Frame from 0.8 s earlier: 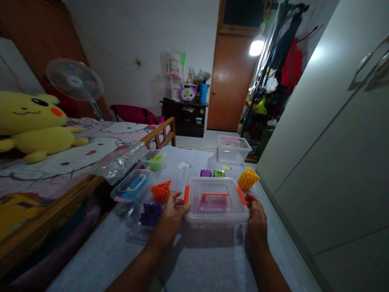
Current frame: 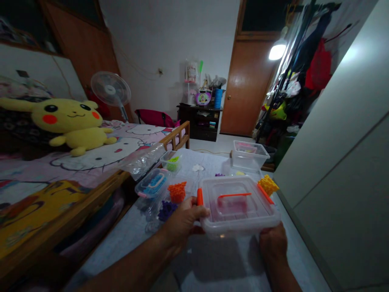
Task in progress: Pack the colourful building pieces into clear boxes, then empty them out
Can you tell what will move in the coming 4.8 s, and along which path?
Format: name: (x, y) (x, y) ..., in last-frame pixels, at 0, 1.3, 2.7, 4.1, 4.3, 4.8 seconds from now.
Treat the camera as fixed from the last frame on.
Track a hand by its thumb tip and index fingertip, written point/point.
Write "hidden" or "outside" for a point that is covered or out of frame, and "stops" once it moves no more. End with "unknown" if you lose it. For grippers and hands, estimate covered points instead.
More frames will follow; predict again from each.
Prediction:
clear lidded box with orange handle and clips: (236, 207) hidden (202, 160) stops
large open clear plastic box: (250, 155) (250, 155) (250, 155) (251, 150) (251, 151) (267, 139)
right hand: (263, 216)/(263, 216) (259, 209)/(252, 212) (246, 188)/(244, 189) unknown

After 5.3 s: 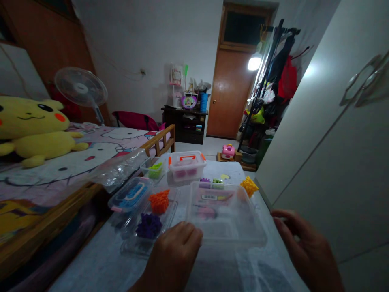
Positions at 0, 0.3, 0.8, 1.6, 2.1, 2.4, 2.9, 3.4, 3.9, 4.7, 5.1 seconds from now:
large open clear plastic box: (224, 215) (217, 224) (212, 232) (211, 230) (208, 231) (208, 231) (208, 230) (208, 227) (209, 232) (204, 232) (204, 232)
left hand: (196, 235)/(198, 247) (186, 248)/(194, 244) (174, 258)/(185, 249) (178, 257)/(179, 245) (185, 210)/(191, 205) (189, 196)/(193, 192) (190, 196)/(193, 194) (187, 199)/(193, 194) (181, 213)/(186, 206) (176, 221)/(176, 217) (175, 222)/(176, 219)
right hand: (271, 222)/(268, 215) (246, 221)/(243, 209) (246, 225)/(243, 212) (242, 202)/(237, 202) (228, 195)/(227, 191) (222, 193)/(221, 177) (217, 197)/(214, 178) (218, 197)/(215, 176) (217, 197)/(216, 178) (216, 197)/(217, 177) (217, 197)/(214, 179)

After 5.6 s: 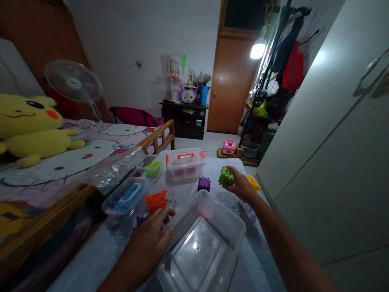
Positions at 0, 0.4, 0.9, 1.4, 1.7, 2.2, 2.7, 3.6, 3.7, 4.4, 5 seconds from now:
large open clear plastic box: (202, 243) (205, 249) (203, 245) (204, 245) (204, 244) (204, 245) (206, 244) (209, 236) stops
green waffle-block cube: (227, 177) (201, 221) (189, 256) (190, 261) (194, 271) (193, 275) (188, 257) stops
purple waffle-block cube: (204, 185) (204, 185) (204, 185) (204, 185) (204, 185) (204, 185) (204, 185) (204, 184) (204, 185) (206, 184) (216, 173)
left hand: (171, 224)/(176, 216) (177, 214)/(184, 206) (179, 210)/(187, 204) (179, 210)/(186, 204) (180, 210)/(187, 204) (180, 210)/(187, 204) (181, 209)/(188, 205) (198, 199)/(202, 194) (195, 198)/(198, 192) (195, 197)/(194, 195) (195, 193)/(198, 192)
right hand: (224, 186)/(225, 168) (209, 241)/(192, 206) (205, 272)/(179, 248) (212, 282)/(178, 249) (200, 276)/(186, 252) (200, 279)/(181, 257) (205, 235)/(191, 218) (206, 197)/(202, 173) (206, 196)/(202, 174) (207, 192)/(203, 180) (215, 181)/(214, 165)

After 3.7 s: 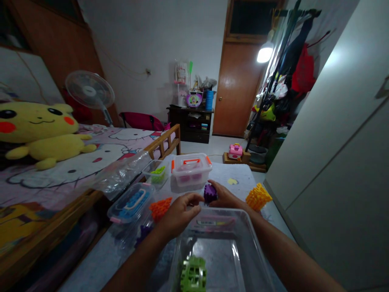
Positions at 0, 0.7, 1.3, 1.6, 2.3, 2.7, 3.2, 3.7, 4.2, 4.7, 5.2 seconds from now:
large open clear plastic box: (216, 254) (218, 254) (218, 255) (218, 262) (219, 261) (218, 262) (219, 262) (219, 262) (219, 261) (218, 266) (217, 262)
purple waffle-block cube: (210, 193) (212, 192) (223, 181) (222, 205) (206, 239) (204, 243) (203, 244) (200, 240) stops
left hand: (201, 209)/(204, 202) (201, 208)/(200, 205) (201, 203)/(204, 202) (201, 205)/(205, 200) (205, 207)/(212, 207) (206, 208)/(214, 208) (206, 209)/(213, 208) (206, 209)/(213, 208) (205, 208)/(212, 208) (205, 207)/(210, 209) (204, 208)/(208, 208)
right hand: (212, 206)/(207, 182) (213, 201)/(209, 188) (221, 190)/(221, 173) (224, 222)/(215, 191) (213, 253)/(206, 232) (212, 256)/(207, 239) (216, 264)/(209, 244) (210, 256)/(199, 254) (213, 249)/(197, 238) (254, 221)/(248, 214) (252, 198)/(273, 183)

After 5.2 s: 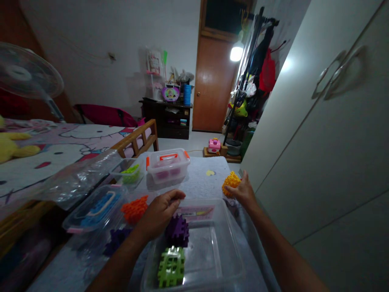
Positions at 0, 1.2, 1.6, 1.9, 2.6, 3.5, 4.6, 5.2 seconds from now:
large yellow waffle-block piece: (232, 184) (235, 178) (223, 192) (199, 236) (199, 252) (200, 263) stops
right hand: (226, 186)/(243, 170) (230, 181)/(237, 173) (219, 207)/(216, 185) (207, 259)/(193, 234) (213, 265)/(202, 245) (194, 253)/(195, 250) (205, 239)/(197, 228) (228, 197)/(225, 185)

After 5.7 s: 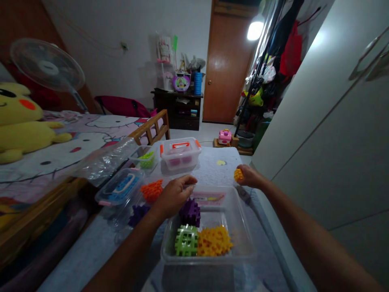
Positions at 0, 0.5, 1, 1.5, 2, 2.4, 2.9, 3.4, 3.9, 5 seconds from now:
large open clear plastic box: (207, 226) (208, 226) (209, 225) (209, 225) (209, 225) (209, 224) (209, 224) (209, 224) (208, 224) (222, 184)
small yellow waffle-block cube: (239, 175) (210, 215) (206, 217) (206, 215) (207, 216) (206, 214) (204, 214) (205, 214) (218, 180) (218, 180)
left hand: (194, 187)/(198, 185) (193, 187)/(198, 185) (191, 188)/(199, 184) (192, 187)/(198, 185) (192, 188)/(198, 185) (192, 188)/(198, 185) (191, 188)/(198, 185) (191, 187)/(198, 185) (191, 191)/(196, 191) (205, 162)/(200, 155)
right hand: (239, 181)/(236, 172) (216, 229)/(208, 213) (207, 222)/(205, 209) (207, 223)/(208, 209) (220, 211)/(216, 214) (217, 216)/(212, 213) (209, 211)/(205, 206) (202, 223)/(203, 209) (242, 191)/(242, 191) (250, 194)/(242, 183)

